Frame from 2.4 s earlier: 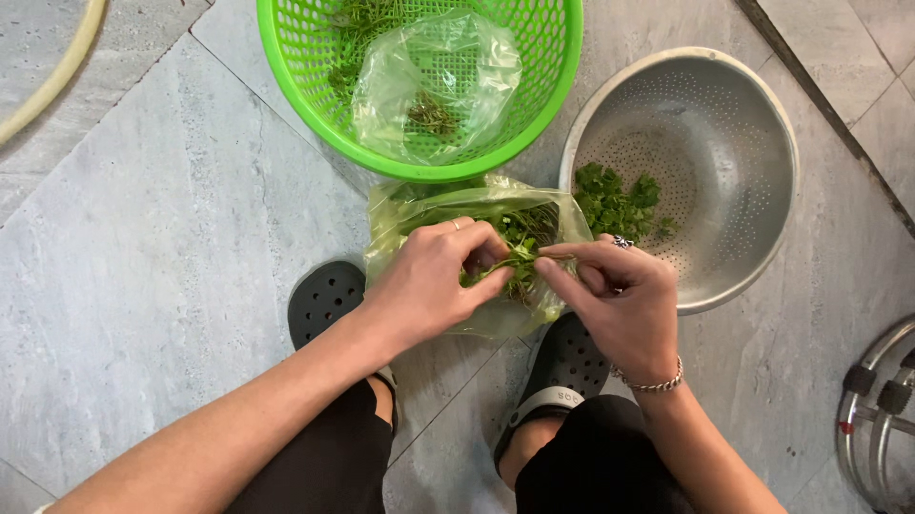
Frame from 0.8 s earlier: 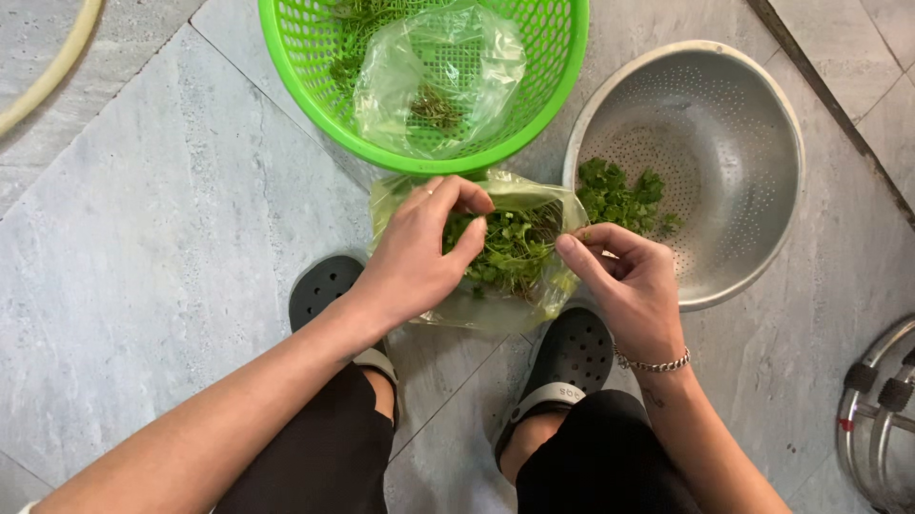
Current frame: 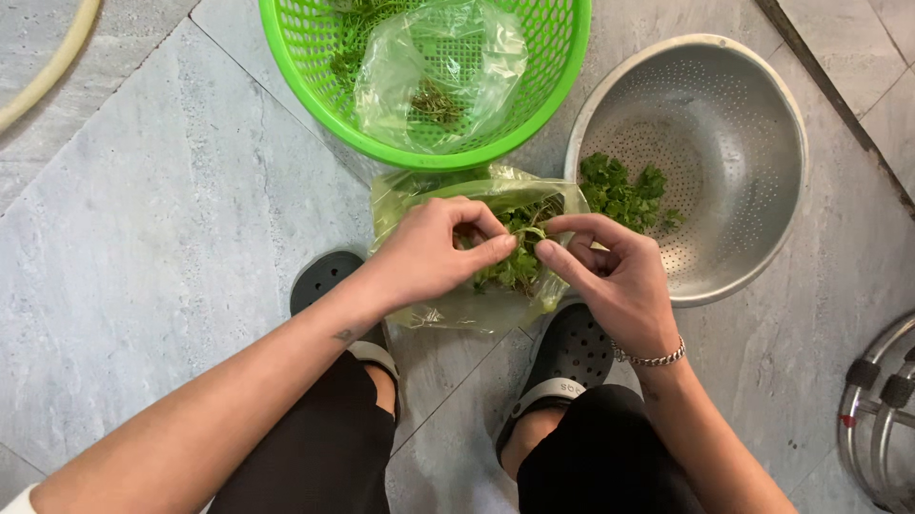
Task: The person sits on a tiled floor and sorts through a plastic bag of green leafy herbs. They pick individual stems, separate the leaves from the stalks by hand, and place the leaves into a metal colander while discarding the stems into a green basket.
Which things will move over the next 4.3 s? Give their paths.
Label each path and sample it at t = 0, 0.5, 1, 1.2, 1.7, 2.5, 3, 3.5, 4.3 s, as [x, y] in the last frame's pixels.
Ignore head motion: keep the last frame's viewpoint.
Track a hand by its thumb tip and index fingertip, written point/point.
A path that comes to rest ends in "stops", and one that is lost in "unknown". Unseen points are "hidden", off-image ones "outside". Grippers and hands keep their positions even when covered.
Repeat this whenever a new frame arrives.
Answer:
cilantro sprig: [529, 234] [528, 238] [525, 223] [531, 222] [544, 218] [539, 168] [532, 141] [506, 105] outside
left hand: [511, 245]/[508, 246] [512, 244]/[509, 243] [513, 227]/[515, 234] [534, 230]/[535, 245] [536, 223]/[546, 241] [527, 174]/[530, 187] [525, 145]/[523, 144] [505, 99]/[497, 106] outside
right hand: [539, 248]/[544, 230] [534, 251]/[536, 244] [538, 246]/[544, 227] [548, 239]/[532, 204] [554, 225]/[538, 215] [556, 160]/[541, 173] [541, 147]/[537, 155] [522, 107]/[515, 112] [482, 61]/[484, 58]

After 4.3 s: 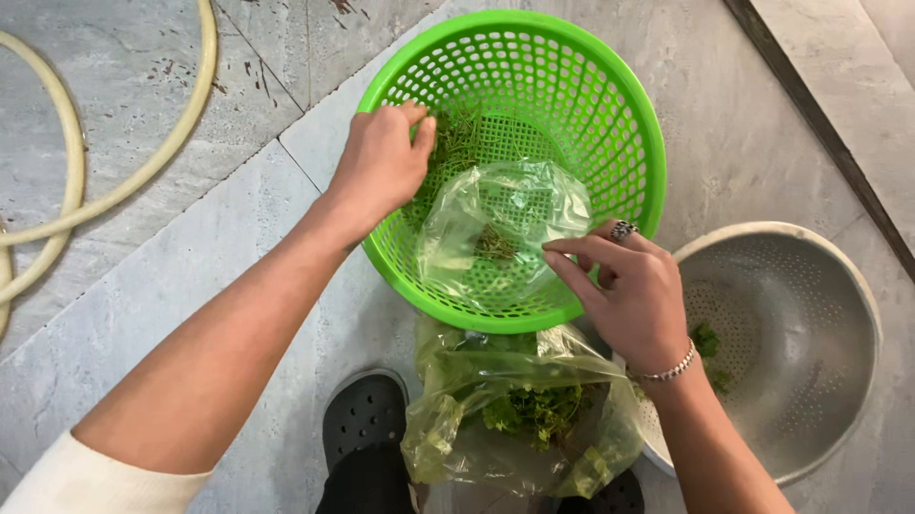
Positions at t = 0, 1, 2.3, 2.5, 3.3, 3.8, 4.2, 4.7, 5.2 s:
cilantro sprig: hidden hidden [583, 473] [587, 481] [634, 470] [626, 482] [625, 483] [651, 475] [646, 472]
left hand: [433, 121]/[430, 115] [551, 426]/[532, 432] [541, 491]/[571, 443] outside/[589, 445] [547, 442]/[546, 425] [601, 506]/[596, 482] [596, 498]/[593, 487] [561, 435]/[574, 440] [581, 477]/[583, 483]
right hand: [550, 258]/[551, 253] [580, 399]/[582, 387] [620, 486]/[616, 473] [612, 473]/[609, 462] [665, 470]/[663, 474] [647, 473]/[648, 476] [648, 474]/[652, 479] [681, 481]/[681, 474] [670, 477]/[674, 473]

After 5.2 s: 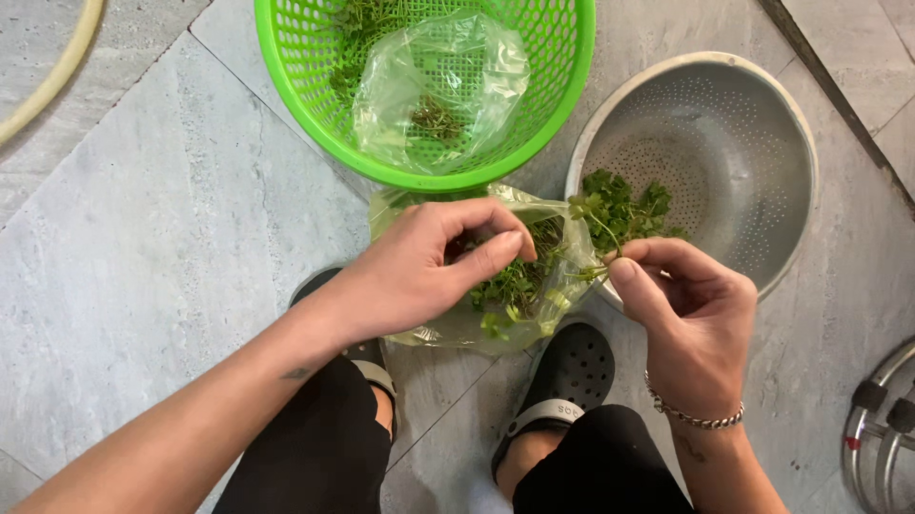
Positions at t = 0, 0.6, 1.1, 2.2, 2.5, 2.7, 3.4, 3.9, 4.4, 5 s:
left hand: [520, 241]/[527, 261] [532, 330]/[529, 326] [530, 286]/[536, 295] [553, 274]/[567, 288] [547, 269]/[562, 305] [548, 270]/[560, 307] [539, 296]/[540, 304] [555, 295]/[546, 314] [530, 279]/[531, 288] [489, 227]/[510, 229]
right hand: [615, 262]/[619, 260] [618, 262]/[624, 265] [641, 261]/[644, 260] [624, 266]/[609, 282] [632, 267]/[619, 272] [629, 265]/[614, 271] [619, 268]/[609, 274] [610, 274]/[608, 278] [612, 270]/[613, 274] [622, 259]/[622, 258]

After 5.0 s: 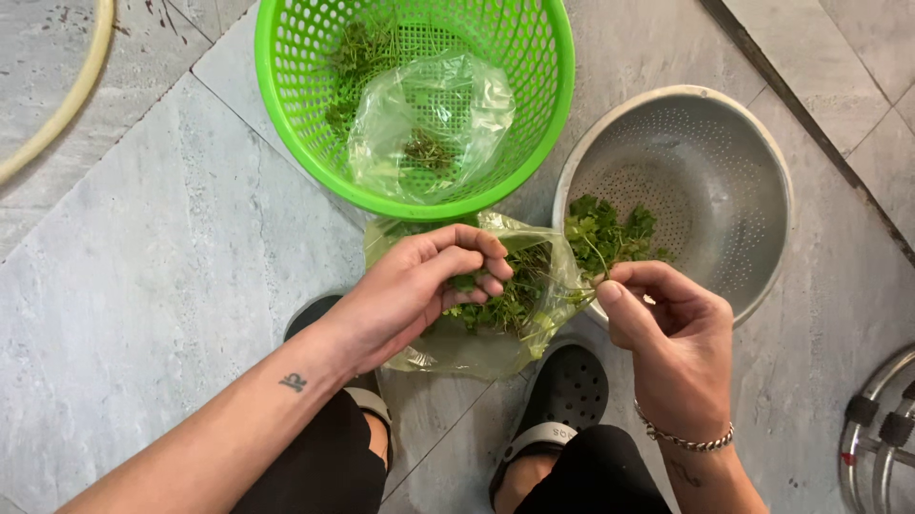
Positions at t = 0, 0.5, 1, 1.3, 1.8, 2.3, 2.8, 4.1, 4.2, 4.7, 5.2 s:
cilantro sprig: [589, 283] [694, 238] [591, 187] [557, 147] [490, 96] [465, 83] [467, 95] [386, 42] [354, 12] hidden hidden
left hand: [479, 258]/[499, 260] [656, 168]/[650, 135] [593, 176]/[604, 143] [545, 151]/[551, 136] [483, 99]/[475, 89] [463, 86]/[452, 76] [463, 103]/[447, 75] [386, 40]/[399, 72] [355, 11]/[363, 20] [332, 14]/[338, 10] [457, 183]/[452, 200]
right hand: [606, 287]/[606, 285] [722, 235]/[722, 237] [599, 202]/[598, 208] [566, 159]/[561, 163] [503, 109]/[499, 107] [477, 90]/[477, 91] [487, 90]/[483, 94] [454, 96]/[459, 93] [451, 120]/[452, 111] [444, 138]/[463, 127] [522, 266]/[527, 269]

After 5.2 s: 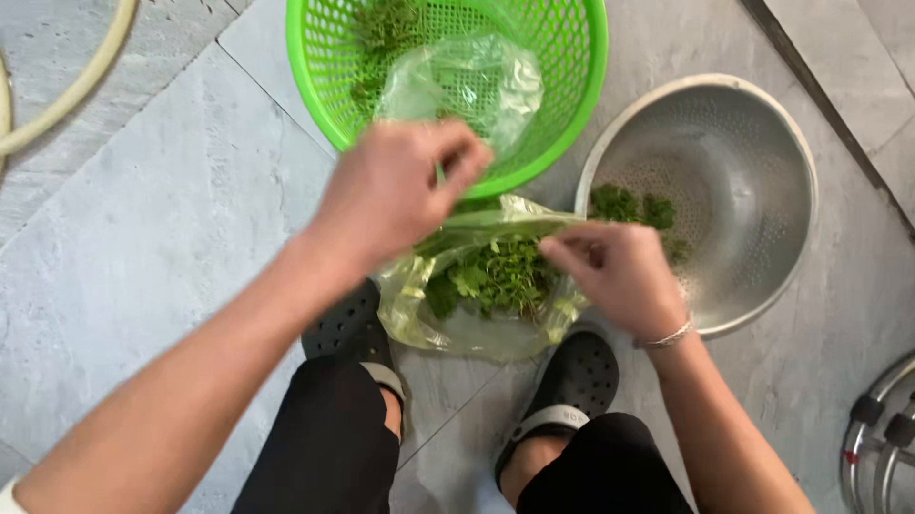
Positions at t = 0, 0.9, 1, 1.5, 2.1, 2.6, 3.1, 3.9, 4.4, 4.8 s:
cilantro sprig: hidden hidden hidden [535, 272] [538, 289] [541, 295] [542, 298] [544, 305] [558, 305] [559, 300]
left hand: [488, 158]/[479, 175] [492, 237]/[503, 232] [497, 245]/[499, 242] [518, 282]/[514, 278] [515, 288]/[512, 277] [530, 307]/[528, 294] [539, 310]/[533, 303] [486, 244]/[502, 235] [526, 280]/[534, 275] [510, 274]/[509, 273]
right hand: [543, 248]/[548, 251] [569, 280]/[577, 267] [573, 279]/[576, 261] [559, 284]/[552, 282] [568, 307]/[562, 305] [567, 312]/[557, 306] [560, 324]/[556, 317] [597, 326]/[590, 330] [613, 329]/[604, 334] [617, 320]/[613, 329]

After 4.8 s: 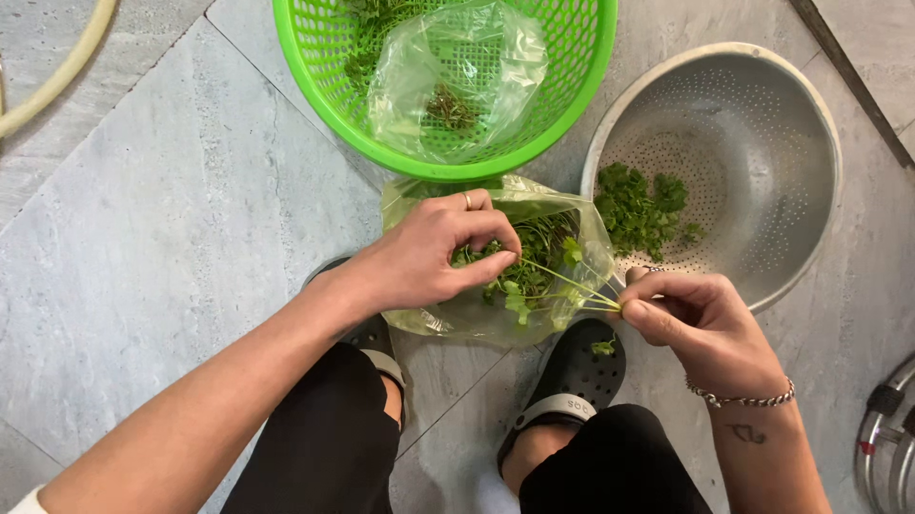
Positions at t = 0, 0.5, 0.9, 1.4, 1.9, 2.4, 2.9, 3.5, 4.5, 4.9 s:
cilantro sprig: [565, 286] [572, 292] [559, 294] [559, 296] [568, 286] [575, 288] [579, 278] [601, 250] [724, 233] [786, 188]
left hand: [513, 259]/[512, 258] [506, 214]/[507, 218] [522, 213]/[550, 221] [547, 281]/[548, 271] [511, 218]/[528, 225] [527, 298]/[531, 288] [522, 258]/[520, 259] [526, 220]/[552, 225] [623, 196]/[621, 202] [720, 162]/[742, 130]
right hand: [626, 307]/[621, 316] [625, 313]/[621, 321] [612, 309]/[607, 318] [601, 309]/[596, 314] [620, 308]/[616, 312] [629, 305]/[624, 311] [627, 301]/[624, 306] [648, 265]/[631, 276] [744, 260]/[730, 266] [815, 220]/[804, 219]

